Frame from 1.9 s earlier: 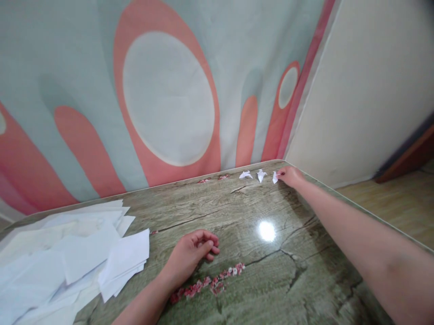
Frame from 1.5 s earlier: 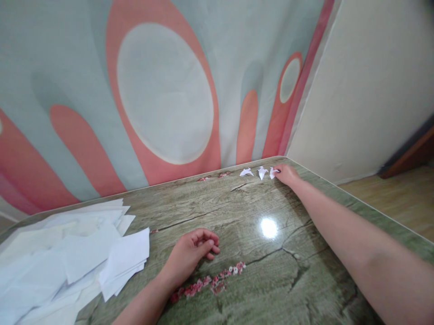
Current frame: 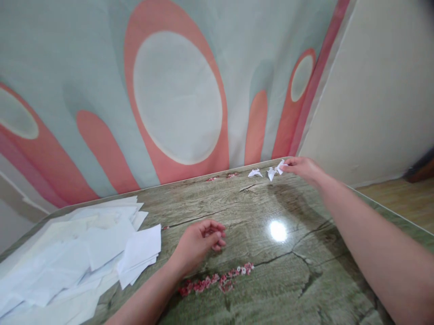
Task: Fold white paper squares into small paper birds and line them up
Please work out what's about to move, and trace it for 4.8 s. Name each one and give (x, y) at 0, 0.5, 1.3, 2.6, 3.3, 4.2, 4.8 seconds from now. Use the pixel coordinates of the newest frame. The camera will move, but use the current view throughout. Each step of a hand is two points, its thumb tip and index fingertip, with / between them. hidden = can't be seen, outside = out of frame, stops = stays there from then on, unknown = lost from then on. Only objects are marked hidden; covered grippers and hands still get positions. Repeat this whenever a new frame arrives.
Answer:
small white paper bird: (260, 192) (225, 217) (215, 208) (217, 209) (221, 214) (225, 230) (223, 225)
left hand: (227, 233)/(226, 231) (229, 222)/(229, 220) (218, 214)/(217, 218) (217, 215)/(217, 220) (224, 219)/(224, 224) (224, 219)/(221, 212) (228, 228)/(224, 214)

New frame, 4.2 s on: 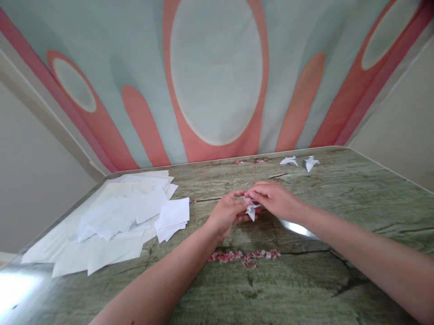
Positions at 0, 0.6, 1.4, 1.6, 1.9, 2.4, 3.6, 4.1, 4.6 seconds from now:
small white paper bird: (252, 211) (250, 206) (315, 157) (332, 165) (326, 164) stops
left hand: (254, 200)/(248, 194) (256, 209)/(252, 195) (254, 212)/(254, 206) (254, 212)/(255, 209) stops
right hand: (251, 194)/(247, 202) (251, 199)/(251, 202) (316, 155)/(315, 158) (330, 159)/(331, 156) (326, 163)/(327, 160) (341, 158)/(336, 158) (339, 162)/(333, 159) (338, 163)/(333, 160) (345, 165)/(341, 162)

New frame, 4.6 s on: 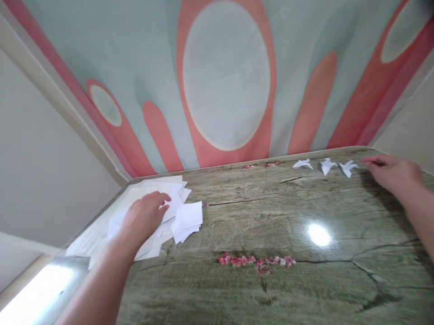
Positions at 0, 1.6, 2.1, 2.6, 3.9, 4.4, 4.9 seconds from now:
white paper square: (189, 216) (189, 212) (205, 218) (202, 220) stops

